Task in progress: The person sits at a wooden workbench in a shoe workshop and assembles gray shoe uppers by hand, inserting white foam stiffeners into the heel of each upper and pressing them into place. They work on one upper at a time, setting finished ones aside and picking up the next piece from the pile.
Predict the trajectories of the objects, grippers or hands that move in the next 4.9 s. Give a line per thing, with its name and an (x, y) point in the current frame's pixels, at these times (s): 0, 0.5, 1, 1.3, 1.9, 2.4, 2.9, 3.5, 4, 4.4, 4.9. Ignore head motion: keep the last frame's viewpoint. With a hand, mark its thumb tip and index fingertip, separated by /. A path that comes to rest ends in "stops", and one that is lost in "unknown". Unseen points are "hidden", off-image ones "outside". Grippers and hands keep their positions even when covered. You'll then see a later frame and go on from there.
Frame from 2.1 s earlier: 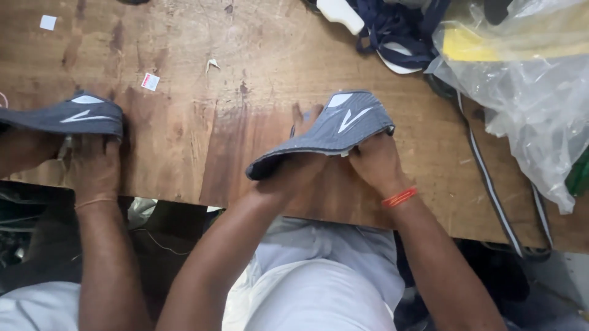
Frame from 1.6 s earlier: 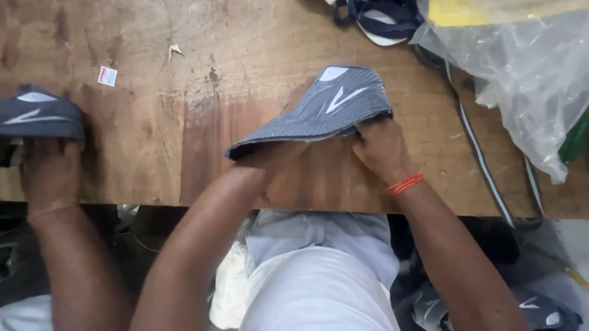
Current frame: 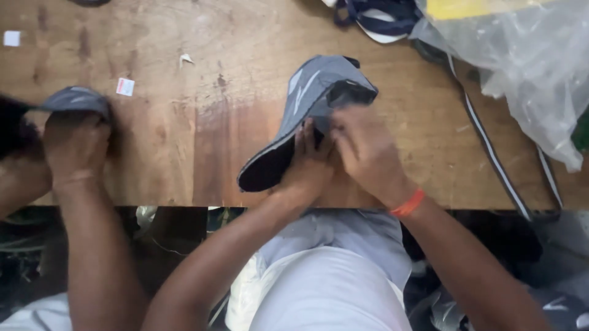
gray shoe upper with white V logo: (308, 112) (295, 101) (353, 93) (354, 93) (353, 97) (357, 88) (350, 91) (351, 90) (357, 92) (329, 81) (339, 81)
left hand: (324, 163)/(335, 140) (323, 119)/(306, 86) (309, 105)/(315, 92) (312, 110)/(313, 89) (319, 111)/(317, 101) (323, 131)/(322, 124) (329, 139)/(330, 110) (346, 150)/(338, 102) (346, 160)/(340, 139) (347, 143)/(336, 129) (303, 120)/(292, 88)
right hand: (332, 141)/(327, 116) (335, 137)/(335, 146) (318, 116)/(323, 89) (336, 102)/(329, 90) (335, 108)/(337, 86) (352, 106)/(336, 99) (348, 112)/(339, 97) (369, 138)/(349, 133) (336, 114)/(324, 100) (309, 139)/(294, 109) (311, 135)/(313, 101)

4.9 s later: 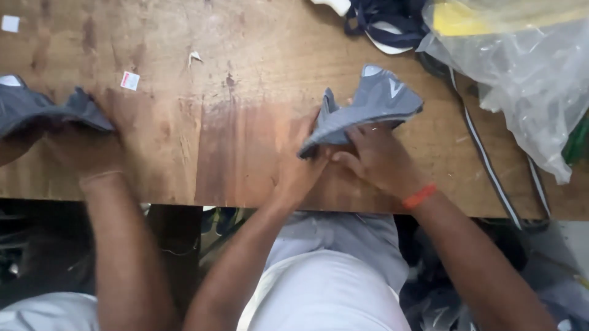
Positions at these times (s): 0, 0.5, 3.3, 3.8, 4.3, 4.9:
gray shoe upper with white V logo: (366, 109) (352, 108) hidden hidden hidden hidden
gray patterned knit shoe upper with light blue lining: hidden hidden outside outside outside (282, 41)
dark gray shoe upper with black lining: hidden hidden outside outside outside (179, 29)
left hand: (326, 142)/(319, 111) (319, 142)/(316, 131) outside outside (200, 14)/outside (227, 52)/(235, 12)
right hand: (335, 158)/(339, 125) (325, 149)/(323, 113) unknown

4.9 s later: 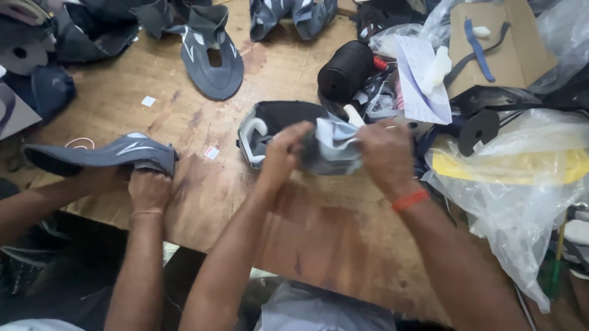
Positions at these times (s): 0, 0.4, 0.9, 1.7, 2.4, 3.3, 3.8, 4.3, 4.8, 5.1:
gray patterned knit shoe upper with light blue lining: (333, 147) (393, 209) (416, 281) (419, 245) (405, 235) (363, 172) (371, 188) (381, 186) (374, 194) (369, 180)
left hand: (294, 147)/(308, 127) (337, 201)/(342, 207) (371, 275)/(399, 263) (406, 262)/(416, 245) (393, 303)/(410, 291) (371, 211)/(374, 196) (357, 211)/(364, 198) (357, 194)/(361, 192) (351, 220)/(354, 211) (357, 212)/(355, 207)
right hand: (357, 142)/(360, 140) (416, 203)/(428, 196) (487, 251)/(486, 248) (466, 311)/(480, 250) (524, 276)/(460, 253) (423, 264)/(431, 243) (380, 212)/(377, 201) (368, 207)/(371, 193) (375, 208)/(375, 203) (354, 193)/(356, 184)

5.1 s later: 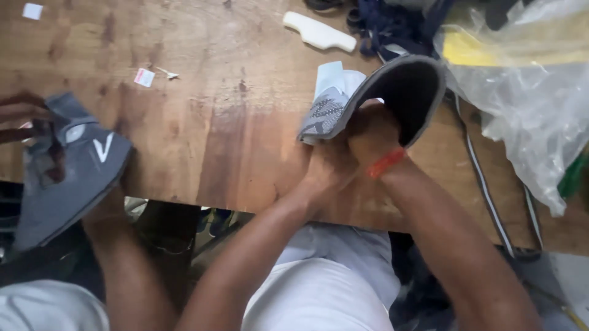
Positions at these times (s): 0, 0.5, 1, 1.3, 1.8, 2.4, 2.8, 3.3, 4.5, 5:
gray patterned knit shoe upper with light blue lining: (366, 99) (380, 85) (377, 133) (377, 155) (371, 163) (380, 149) (366, 99) (370, 119) (385, 134) (371, 134)
left hand: (352, 144)/(350, 136) (351, 148)/(354, 127) (372, 149)/(371, 130) (379, 161)/(379, 138) (371, 176)/(374, 152) (409, 153)/(390, 140) (356, 138)/(361, 116) (348, 158)/(358, 123) (366, 130)/(364, 131) (367, 136)/(364, 134)
right hand: (348, 120)/(349, 106) (348, 116)/(345, 105) (372, 139)/(372, 127) (372, 158)/(362, 143) (375, 170)/(376, 148) (367, 175)/(370, 146) (366, 162)/(363, 136) (369, 159)/(364, 132) (375, 170)/(372, 149) (374, 170)/(371, 143)

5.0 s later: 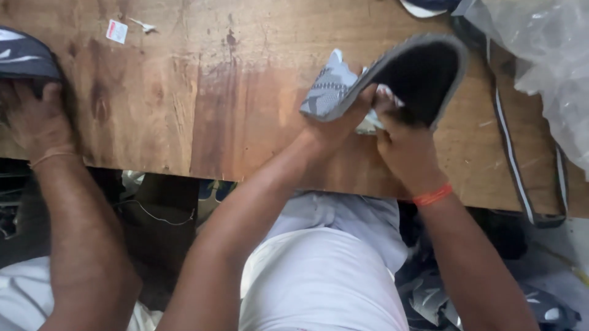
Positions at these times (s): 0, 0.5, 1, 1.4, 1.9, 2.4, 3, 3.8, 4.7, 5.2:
gray patterned knit shoe upper with light blue lining: (377, 85) (376, 113) (384, 114) (389, 113) (395, 99) (322, 82) (332, 97) (341, 77) (337, 90) (321, 107)
left hand: (372, 87)/(369, 84) (356, 72)/(381, 73) (402, 117)/(405, 104) (378, 131)/(421, 113) (396, 186)/(408, 183) (333, 84)/(341, 72) (342, 102)/(341, 71) (355, 73)/(352, 47) (332, 109)/(336, 75) (342, 160)/(350, 131)
right hand: (379, 127)/(376, 95) (374, 134)/(372, 100) (376, 138)/(372, 107) (372, 143)/(369, 116) (367, 127)/(366, 90) (359, 112)/(363, 102) (363, 120)/(360, 98) (378, 116)/(372, 98) (351, 144)/(354, 117) (351, 137)/(348, 115)

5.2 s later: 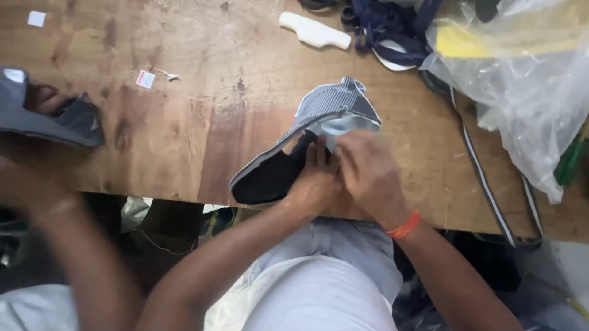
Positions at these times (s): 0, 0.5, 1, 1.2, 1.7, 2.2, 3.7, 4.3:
gray patterned knit shoe upper with light blue lining: (311, 133) (314, 114) (357, 134) (364, 131) (367, 132) (370, 130) (356, 128) (369, 131)
left hand: (332, 181)/(338, 156) (342, 143)/(319, 110) (328, 157)/(329, 137) (319, 143)/(325, 129) (328, 136)/(336, 126) (328, 149)/(332, 134) (349, 180)/(342, 135) (358, 207)/(349, 181)
right hand: (336, 154)/(332, 136) (356, 156)/(348, 155) (349, 146)/(345, 120) (352, 140)/(349, 122) (331, 138)/(342, 114) (351, 125)/(346, 114) (353, 174)/(339, 158) (335, 160)/(329, 147)

